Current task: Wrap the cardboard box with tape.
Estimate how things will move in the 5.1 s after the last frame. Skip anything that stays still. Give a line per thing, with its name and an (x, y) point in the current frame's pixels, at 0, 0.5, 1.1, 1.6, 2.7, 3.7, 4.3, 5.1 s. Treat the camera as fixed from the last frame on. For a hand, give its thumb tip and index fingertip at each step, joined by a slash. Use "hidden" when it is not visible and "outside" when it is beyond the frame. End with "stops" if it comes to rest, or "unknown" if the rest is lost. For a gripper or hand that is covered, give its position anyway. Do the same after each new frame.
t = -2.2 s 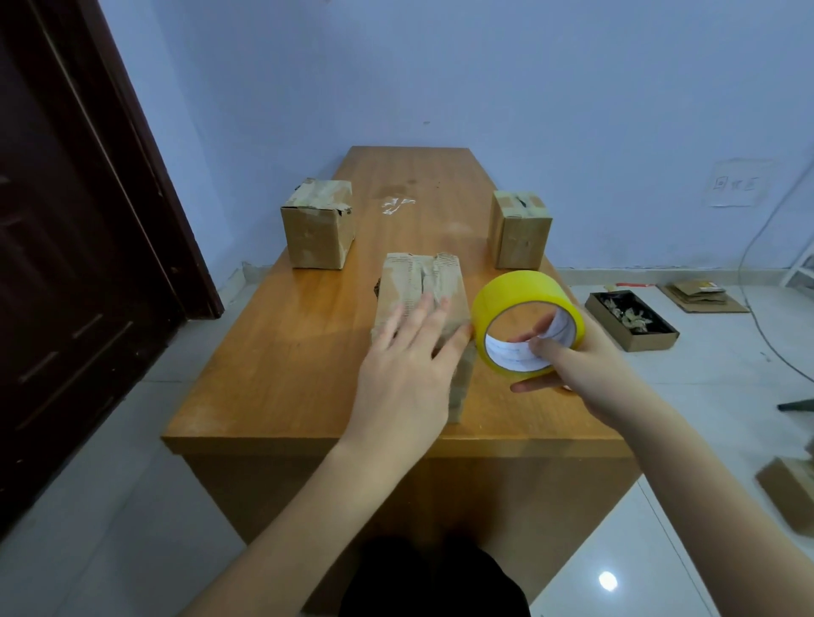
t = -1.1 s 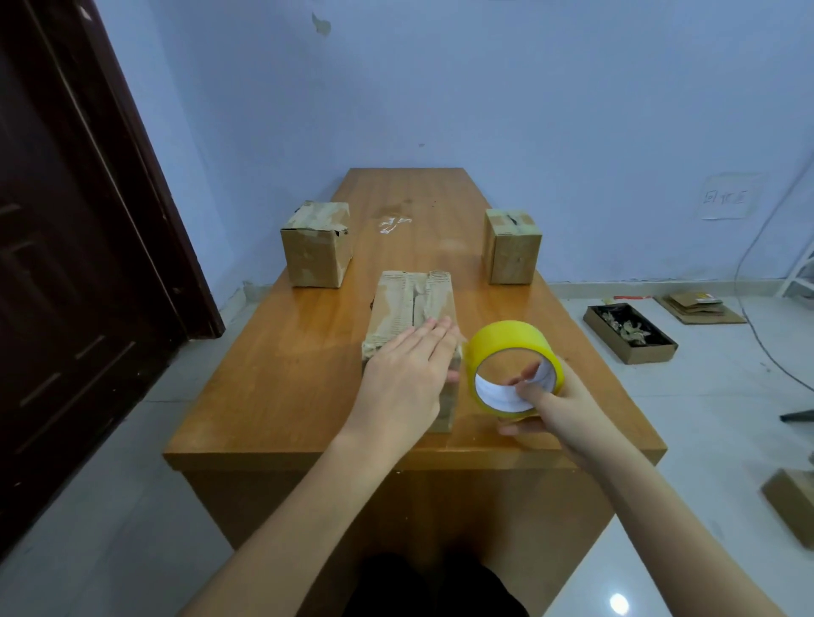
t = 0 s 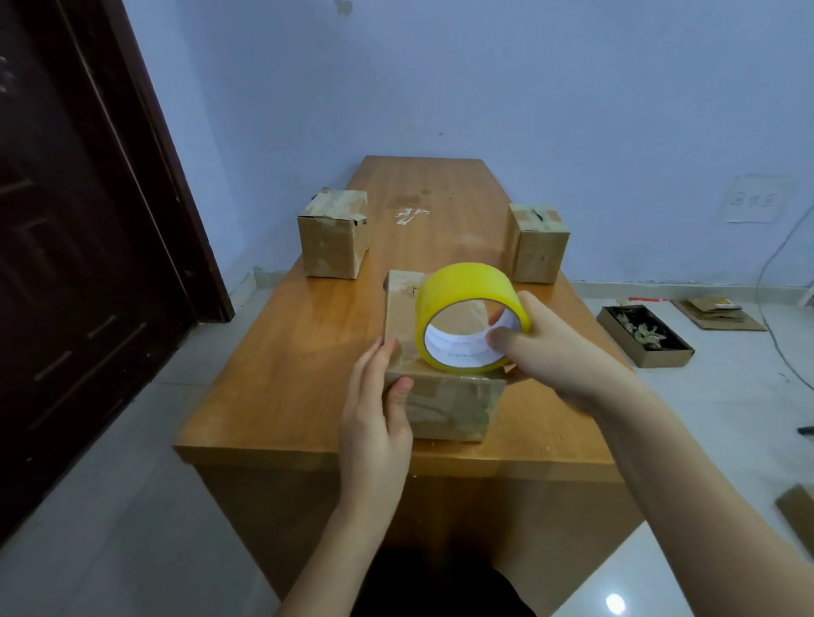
brown cardboard box: (441, 356) (442, 357) (439, 356) (444, 357) (447, 354) (456, 324) (458, 347) (435, 349)
yellow tape roll: (471, 318) (465, 312) (511, 316) (522, 301) (556, 371) (550, 297) (508, 299) (493, 297)
left hand: (405, 377)/(400, 336) (418, 372)/(404, 336) (411, 381)/(407, 338) (410, 382)/(410, 336) (459, 382)/(451, 336) (484, 338)/(467, 282) (444, 351)/(418, 299) (424, 371)/(407, 328)
right hand: (486, 326)/(490, 323) (488, 321)/(489, 318) (534, 312)/(540, 307) (551, 303)/(546, 289) (577, 382)/(588, 380) (510, 310)/(505, 323) (522, 317)/(516, 308) (521, 310)/(521, 289)

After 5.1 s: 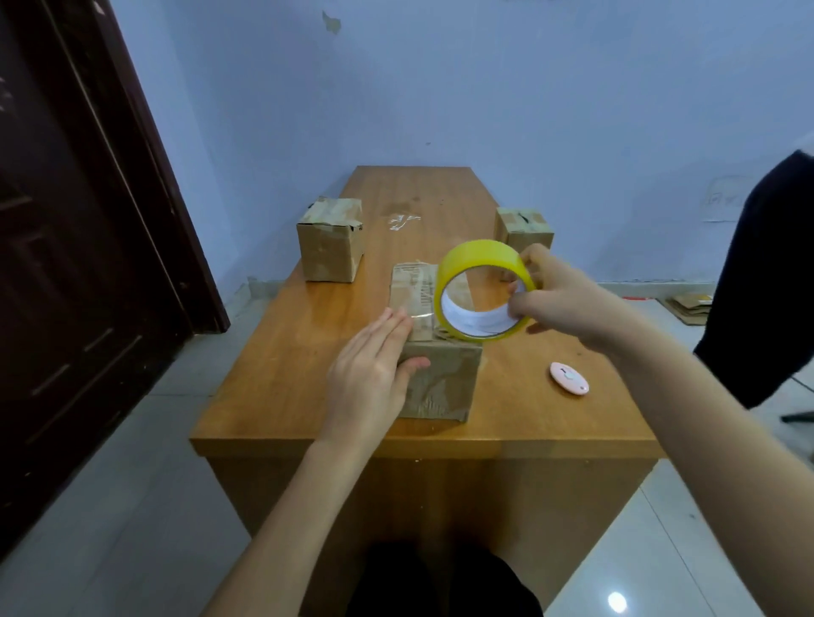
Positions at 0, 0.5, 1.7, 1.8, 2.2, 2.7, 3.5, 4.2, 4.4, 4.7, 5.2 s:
brown cardboard box: (432, 340) (437, 341) (433, 329) (437, 328) (447, 323) (438, 324) (422, 339) (429, 336) stops
yellow tape roll: (483, 290) (488, 289) (524, 342) (523, 324) (494, 287) (501, 283) (473, 304) (504, 304) (497, 305) (520, 314) (523, 350)
left hand: (423, 360)/(406, 321) (453, 350)/(427, 287) (486, 348)/(476, 281) (484, 341)/(467, 275) (464, 339)/(430, 280) (451, 335)/(412, 287) (388, 365)/(399, 327) (444, 356)/(416, 314) (432, 357)/(420, 328) (427, 363)/(423, 329) (461, 353)/(454, 299)
right hand: (509, 301)/(508, 282) (487, 311)/(496, 302) (528, 363)/(525, 358) (515, 348)/(518, 334) (503, 306)/(504, 300) (522, 301)/(521, 292) (498, 306)/(495, 301) (496, 326)/(503, 313) (496, 329)/(490, 325) (540, 327)/(528, 321) (528, 370)/(521, 366)

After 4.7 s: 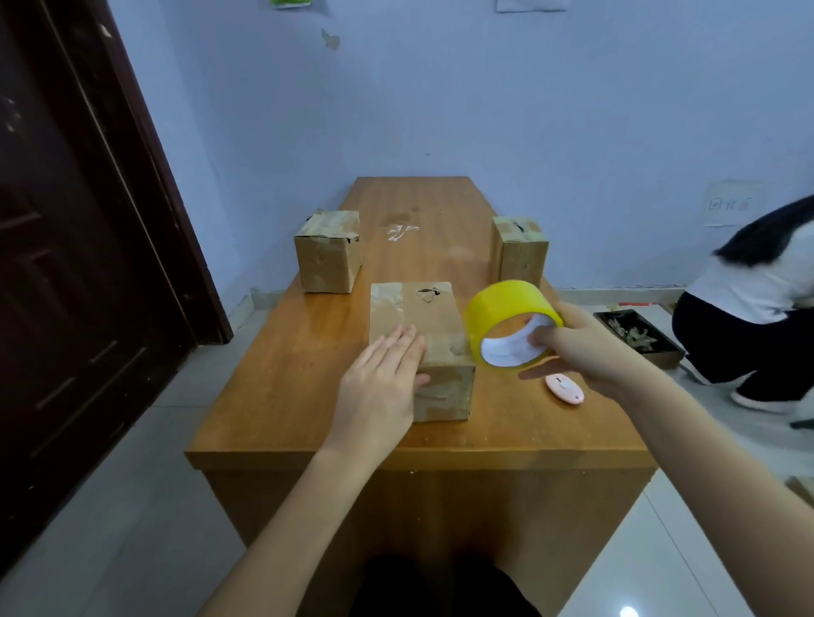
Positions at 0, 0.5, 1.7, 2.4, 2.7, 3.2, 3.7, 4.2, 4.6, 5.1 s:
brown cardboard box: (420, 347) (421, 346) (437, 341) (423, 357) (413, 364) (408, 363) (409, 359) (404, 357) stops
yellow tape roll: (513, 324) (516, 360) (510, 310) (450, 309) (424, 312) (448, 313) (454, 314) (462, 314) (469, 316) (481, 321)
left hand: (420, 375)/(415, 341) (452, 364)/(446, 310) (439, 353)/(442, 304) (409, 374)/(388, 330) (402, 376)/(379, 344) (397, 377)/(381, 345) (411, 375)/(396, 338) (407, 374)/(394, 334) (408, 373)/(396, 339) (408, 387)/(392, 339)
right hand: (531, 337)/(521, 331) (521, 380)/(514, 376) (499, 334)/(483, 340) (454, 317)/(466, 308) (438, 323)/(449, 318) (468, 319)/(463, 313) (469, 326)/(467, 318) (467, 331)/(466, 316) (470, 336)/(462, 331) (459, 341)/(454, 337)

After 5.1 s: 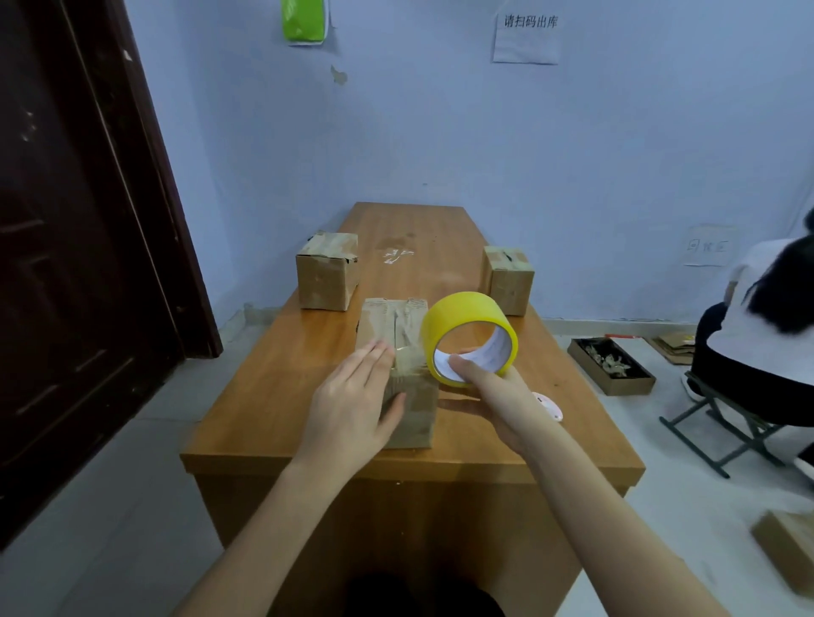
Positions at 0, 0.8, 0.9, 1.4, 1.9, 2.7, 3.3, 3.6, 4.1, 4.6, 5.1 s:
yellow tape roll: (468, 340) (483, 369) (483, 368) (465, 355) (423, 339) (429, 338) (472, 345) (467, 344) (482, 382) (481, 385) (483, 390)
left hand: (399, 398)/(386, 353) (439, 377)/(416, 311) (437, 377)/(428, 322) (398, 361)/(392, 323) (383, 373)/(371, 326) (372, 378)/(362, 360) (384, 394)/(363, 359) (382, 402)/(360, 359) (385, 401)/(363, 362) (411, 390)/(420, 359) (420, 386)/(400, 337)
right hand: (448, 357)/(443, 353) (461, 386)/(459, 383) (460, 384)/(459, 384) (458, 373)/(455, 367) (437, 331)/(448, 344) (442, 339)/(451, 335) (490, 347)/(491, 349) (458, 354)/(458, 352) (476, 396)/(479, 402) (473, 399)/(474, 406) (474, 404)/(471, 417)

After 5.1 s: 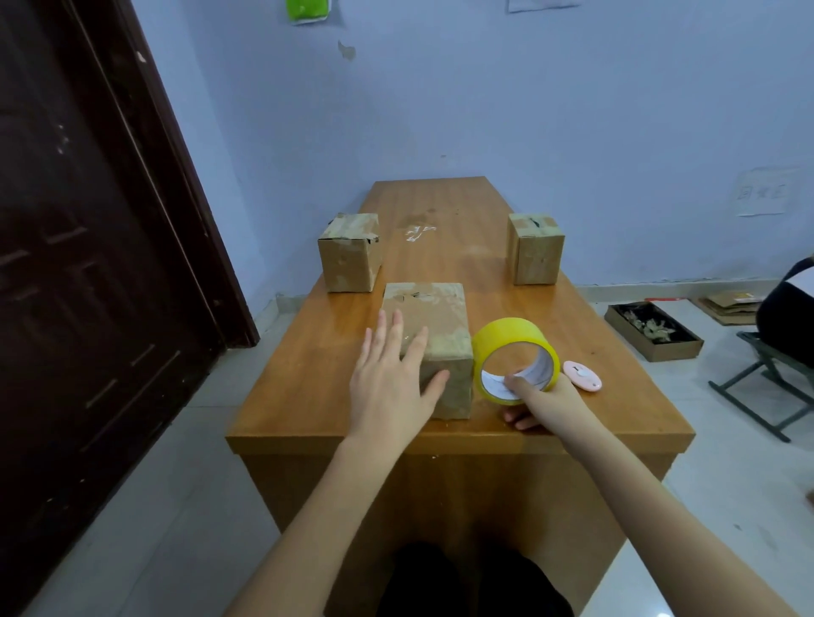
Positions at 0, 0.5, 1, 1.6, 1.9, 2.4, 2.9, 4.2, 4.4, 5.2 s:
brown cardboard box: (426, 346) (424, 342) (421, 339) (450, 341) (439, 344) (422, 348) (419, 344) (414, 338) (413, 338) (435, 337)
yellow tape roll: (515, 361) (524, 361) (515, 355) (498, 300) (476, 300) (439, 299) (472, 295) (500, 352) (497, 350) (505, 302)
left hand: (450, 361)/(426, 312) (489, 385)/(482, 328) (452, 389)/(464, 334) (440, 340)/(421, 304) (429, 345)/(399, 311) (422, 360)/(396, 333) (419, 350)/(398, 321) (444, 368)/(442, 314) (444, 365)/(412, 312) (481, 332)/(458, 282)
right hand: (507, 376)/(504, 389) (513, 378)/(508, 392) (511, 366)/(508, 367) (512, 314)/(505, 311) (491, 311)/(489, 304) (458, 314)/(457, 309) (479, 311)/(479, 313) (502, 377)/(495, 378) (501, 374)/(494, 377) (482, 319)/(494, 313)

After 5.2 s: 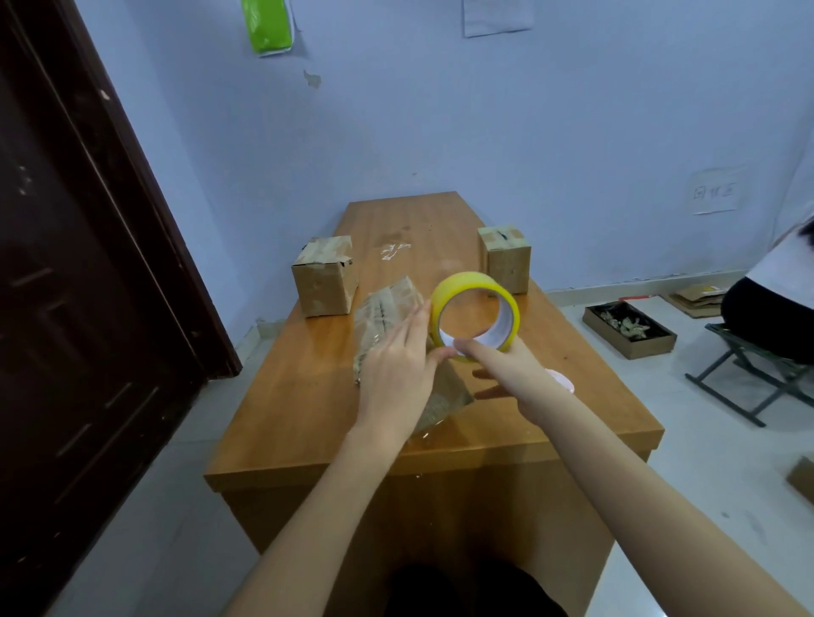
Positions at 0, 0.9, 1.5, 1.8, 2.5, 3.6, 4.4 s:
brown cardboard box: (407, 356) (387, 369) (376, 372) (378, 371) (386, 366) (391, 364) (394, 364)
yellow tape roll: (473, 317) (404, 329) (416, 332) (417, 329) (486, 359) (493, 391) (498, 379)
left hand: (451, 348)/(426, 301) (386, 384)/(350, 351) (371, 396)/(348, 366) (374, 398)/(349, 365) (396, 391)/(385, 354) (421, 389)/(391, 365) (451, 380)/(447, 364)
right hand: (452, 335)/(465, 327) (422, 337)/(433, 331) (437, 328)/(446, 329) (426, 341)/(431, 333) (510, 357)/(505, 358) (506, 403)/(526, 395) (523, 380)/(489, 341)

